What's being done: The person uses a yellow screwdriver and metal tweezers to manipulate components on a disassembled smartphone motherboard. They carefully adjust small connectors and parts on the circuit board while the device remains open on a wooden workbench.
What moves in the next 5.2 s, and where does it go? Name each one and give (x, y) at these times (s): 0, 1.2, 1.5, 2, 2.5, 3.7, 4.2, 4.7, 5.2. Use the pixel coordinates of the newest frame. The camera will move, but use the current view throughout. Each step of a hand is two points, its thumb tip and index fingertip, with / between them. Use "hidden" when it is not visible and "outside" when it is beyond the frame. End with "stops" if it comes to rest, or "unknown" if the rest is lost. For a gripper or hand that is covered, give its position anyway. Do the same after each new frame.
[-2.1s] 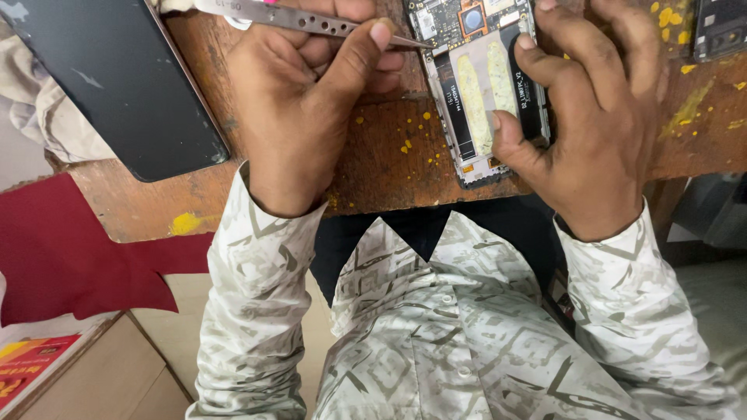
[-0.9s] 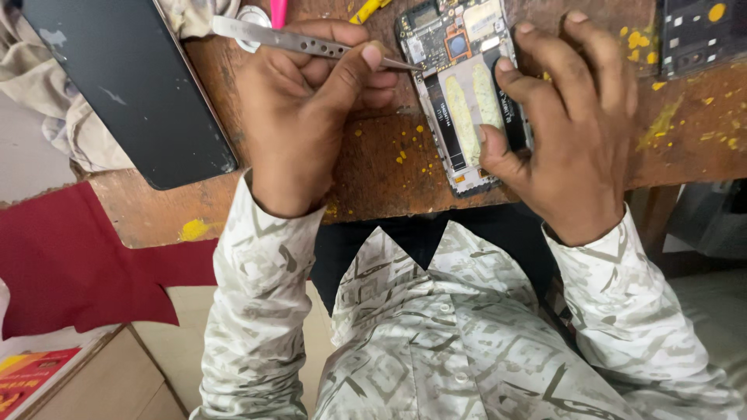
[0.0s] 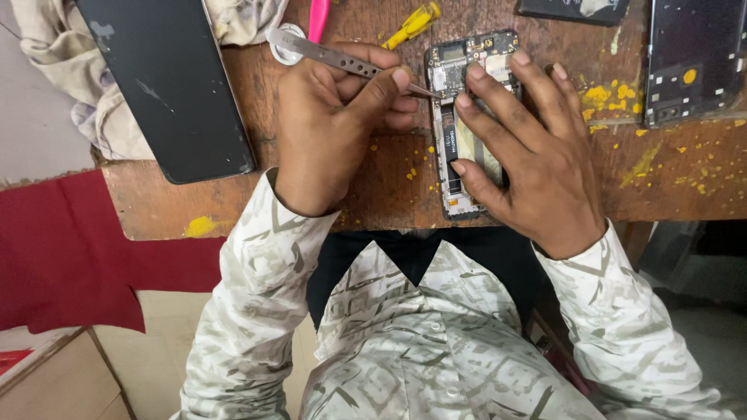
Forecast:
metal tweezers: (354, 65) (320, 93) (328, 87) (445, 131) (442, 100) (432, 93) (427, 79) (423, 84) (436, 88)
left hand: (397, 74)/(395, 60) (354, 93)/(348, 56) (356, 89)/(345, 59) (473, 132)/(473, 96) (471, 106)/(471, 73) (468, 94)/(459, 75) (467, 82)/(455, 69) (470, 86)/(457, 82) (469, 90)/(462, 69)
right hand: (456, 164)/(461, 102) (448, 180)/(460, 112) (494, 184)/(527, 115) (483, 202)/(514, 132) (485, 199)/(510, 132) stops

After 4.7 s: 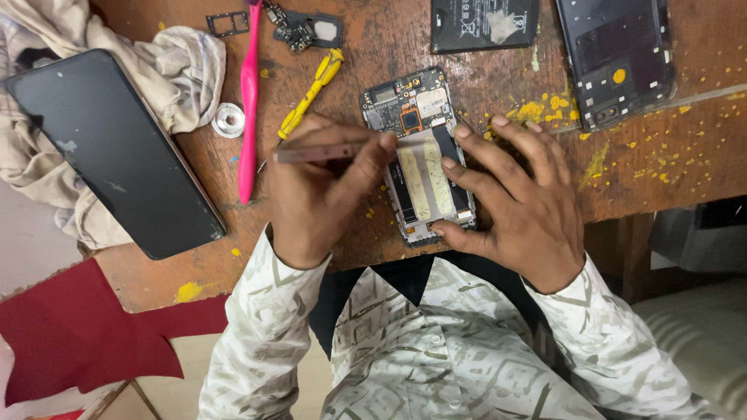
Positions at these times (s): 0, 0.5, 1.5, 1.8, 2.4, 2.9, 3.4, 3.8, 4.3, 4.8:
metal tweezers: (344, 149) (355, 152) (354, 149) (358, 160) (356, 157) (356, 157) (349, 139) (348, 66) (367, 52) (363, 52)
left hand: (385, 144)/(377, 139) (386, 148)/(376, 130) (393, 148)/(381, 132) (395, 152)/(386, 137) (396, 153)/(382, 131) (394, 152)/(381, 131) (396, 138)/(385, 125) (398, 88)/(386, 97) (406, 75)/(391, 79) (406, 73)/(395, 82)

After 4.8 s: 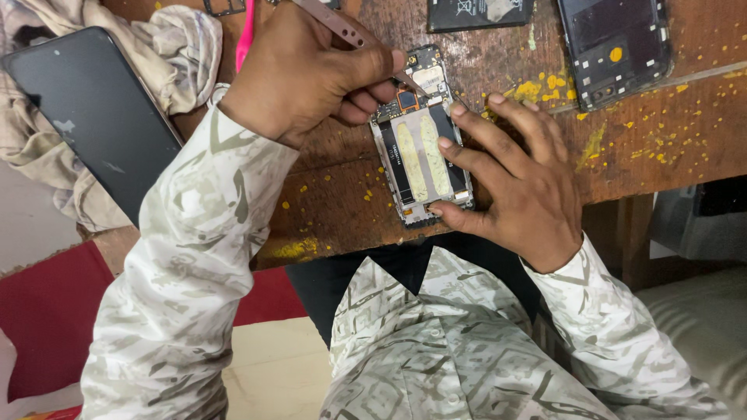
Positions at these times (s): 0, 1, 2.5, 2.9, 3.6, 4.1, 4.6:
metal tweezers: (354, 37) (342, 44) (391, 194) (398, 175) (403, 163) (521, 83) (379, 132)
left hand: (396, 56)/(386, 67) (389, 59)/(379, 41) (416, 178)/(402, 157) (426, 163)/(411, 138) (428, 153)/(417, 131) (558, 71)/(555, 42) (425, 116)/(401, 88)
right hand: (433, 210)/(446, 148) (436, 208)/(451, 145) (494, 153)/(502, 125) (500, 143)/(505, 130) (504, 141)/(509, 127) (509, 150)/(518, 131) (511, 144)/(517, 126)

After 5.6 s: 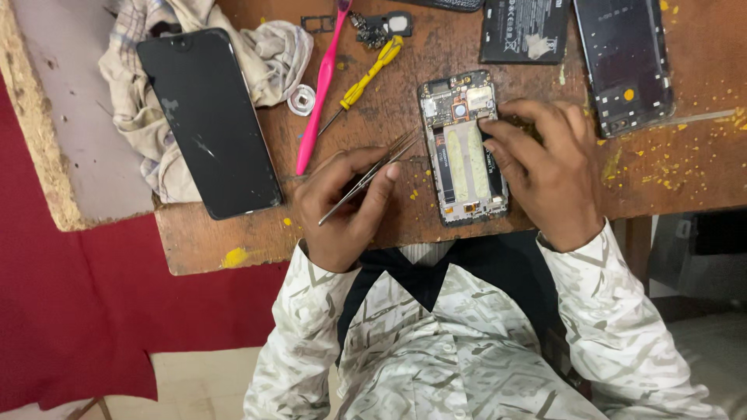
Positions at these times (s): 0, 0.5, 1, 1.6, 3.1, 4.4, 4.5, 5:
metal tweezers: (369, 177) (283, 172) (311, 193) (314, 200) (362, 224) (356, 213) (358, 212) (361, 203)
opened smartphone with exposed motherboard: (465, 148) (465, 148) (465, 148) (465, 148) (465, 148) (465, 148) (465, 148) (449, 146)
left hand: (389, 169)/(377, 152) (256, 174)/(282, 164) (294, 186)/(320, 181) (304, 193)/(324, 191) (372, 227)/(388, 227) (373, 215)/(383, 214) (371, 215)/(381, 213) (364, 200)/(384, 188)
right hand: (490, 146)/(491, 119) (486, 139)/(485, 119) (486, 139)/(485, 113) (484, 138)/(484, 117) (480, 139)/(483, 116) (491, 206)/(495, 186) (490, 201)/(495, 185) (489, 208)/(496, 184)

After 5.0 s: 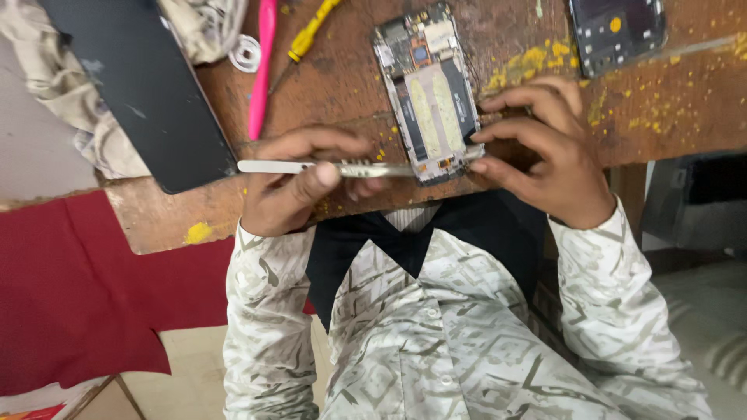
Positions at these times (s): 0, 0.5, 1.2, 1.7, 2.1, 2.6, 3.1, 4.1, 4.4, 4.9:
metal tweezers: (327, 169) (319, 117) (319, 92) (330, 96) (343, 111) (333, 102) (317, 98) (326, 99) (326, 105) (347, 127)
opened smartphone with exposed motherboard: (428, 94) (430, 65) (441, 59) (434, 45) (431, 41) (430, 57) (433, 83) stops
left hand: (329, 166)/(353, 150) (345, 105)/(335, 79) (346, 82)/(335, 59) (343, 89)/(336, 76) (349, 92)/(348, 72) (361, 91)/(348, 67) (348, 91)/(336, 81) (361, 86)/(343, 80) (362, 97)/(341, 77) (379, 114)/(343, 111)
right hand: (474, 166)/(482, 137) (472, 161)/(480, 116) (457, 123)/(490, 57) (456, 121)/(485, 62) (456, 119)/(486, 63) (473, 113)/(474, 95) (462, 202)/(467, 142) (457, 198)/(463, 134) (455, 188)/(467, 122) (442, 189)/(465, 145)

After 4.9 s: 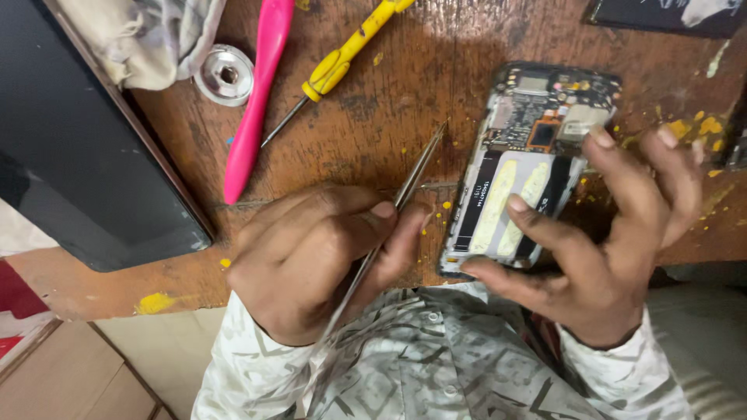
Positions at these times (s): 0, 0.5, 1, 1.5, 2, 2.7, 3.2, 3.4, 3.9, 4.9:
metal tweezers: (376, 247) (477, 253) (481, 250) (482, 248) (469, 244) (440, 240) (444, 230) (445, 225) (443, 246) (478, 345)
opened smartphone with exposed motherboard: (529, 173) (523, 178) (535, 174) (536, 168) (539, 163) (527, 157) (529, 152) (527, 153) (522, 161) (548, 177)
left hand: (428, 219)/(376, 230) (503, 251)/(476, 232) (513, 241)/(496, 224) (520, 243)/(496, 219) (511, 237)/(481, 212) (494, 232)/(453, 197) (496, 216)/(453, 189) (493, 212)/(454, 186) (494, 236)/(459, 209) (493, 362)/(498, 329)
right hand: (476, 267)/(522, 215) (485, 269)/(589, 165) (494, 250)/(588, 145) (492, 247)/(582, 145) (489, 247)/(580, 146) (490, 253)/(578, 148) (485, 256)/(583, 146) (486, 255)/(581, 147) (482, 257)/(571, 146) (617, 298)/(613, 277)

